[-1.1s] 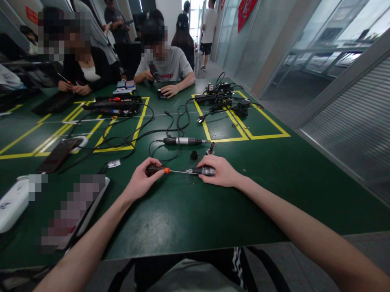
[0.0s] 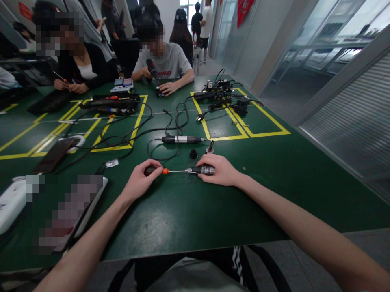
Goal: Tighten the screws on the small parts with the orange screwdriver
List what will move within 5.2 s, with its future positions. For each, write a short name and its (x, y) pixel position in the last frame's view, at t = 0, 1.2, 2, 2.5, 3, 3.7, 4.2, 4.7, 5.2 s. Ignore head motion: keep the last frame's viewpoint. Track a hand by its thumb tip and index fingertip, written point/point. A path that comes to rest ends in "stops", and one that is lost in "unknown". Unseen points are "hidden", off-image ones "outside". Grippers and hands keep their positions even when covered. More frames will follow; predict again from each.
left hand: (164, 168)/(162, 169) (163, 168)/(161, 168) (164, 167)/(162, 167) (164, 167)/(162, 169) (164, 170)/(163, 167) (166, 175)/(163, 168) (167, 174)/(163, 172) (168, 175)/(166, 176) (169, 177)/(165, 174)

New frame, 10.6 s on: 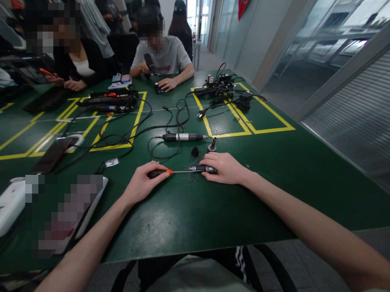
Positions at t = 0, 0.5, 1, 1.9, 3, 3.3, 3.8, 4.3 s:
orange and black screwdriver: (169, 172) (170, 172) (170, 174) (171, 179) (187, 188) hidden hidden hidden
black and silver cylindrical motor assembly: (204, 169) (205, 169) (206, 169) (205, 168) (200, 171) (194, 178) stops
left hand: (169, 173)/(169, 173) (169, 174)/(168, 173) (170, 171)/(171, 176) (171, 173)/(165, 181) (189, 175)/(189, 167) (189, 179)/(188, 178) stops
right hand: (203, 172)/(200, 168) (203, 172)/(200, 168) (204, 174)/(200, 168) (204, 172)/(200, 168) (199, 175)/(195, 170) (195, 182)/(191, 177) stops

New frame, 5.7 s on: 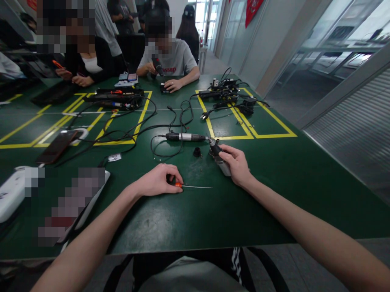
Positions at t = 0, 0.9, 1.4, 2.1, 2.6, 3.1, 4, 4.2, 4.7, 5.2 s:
orange and black screwdriver: (179, 186) (179, 197) (179, 197) (179, 197) (179, 197) (178, 197) (180, 201) (185, 164) (202, 139) (204, 140)
black and silver cylindrical motor assembly: (220, 159) (221, 162) (220, 162) (207, 166) (189, 176) (176, 161) (178, 162) (178, 162) (184, 165) (188, 166)
left hand: (182, 192)/(182, 188) (188, 186)/(187, 184) (198, 175)/(200, 176) (189, 171)/(191, 162) (194, 190)/(201, 158) (186, 170)/(184, 159) (184, 172)/(183, 166) (190, 173)/(188, 160) (187, 175)/(191, 158) (190, 177)/(193, 161)
right hand: (216, 153)/(213, 152) (217, 152)/(211, 153) (215, 153)/(211, 157) (206, 169)/(200, 159) (190, 182)/(182, 178) (182, 197)/(184, 195) (173, 190)/(160, 186) (194, 148)/(184, 140) (205, 119)/(203, 108) (208, 117)/(201, 107)

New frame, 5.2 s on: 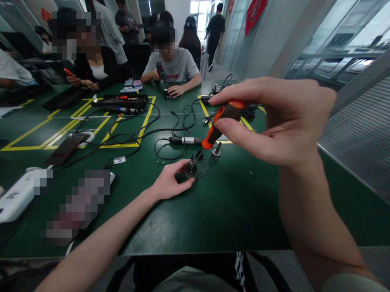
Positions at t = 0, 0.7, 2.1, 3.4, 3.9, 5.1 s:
orange and black screwdriver: (208, 143) (205, 142) (202, 146) (201, 145) (200, 147) (201, 143)
right hand: (211, 122)/(205, 112) (205, 122)/(198, 115) (205, 128)/(179, 119) (196, 126)/(185, 114) (194, 126)/(181, 115) (214, 97)/(182, 110)

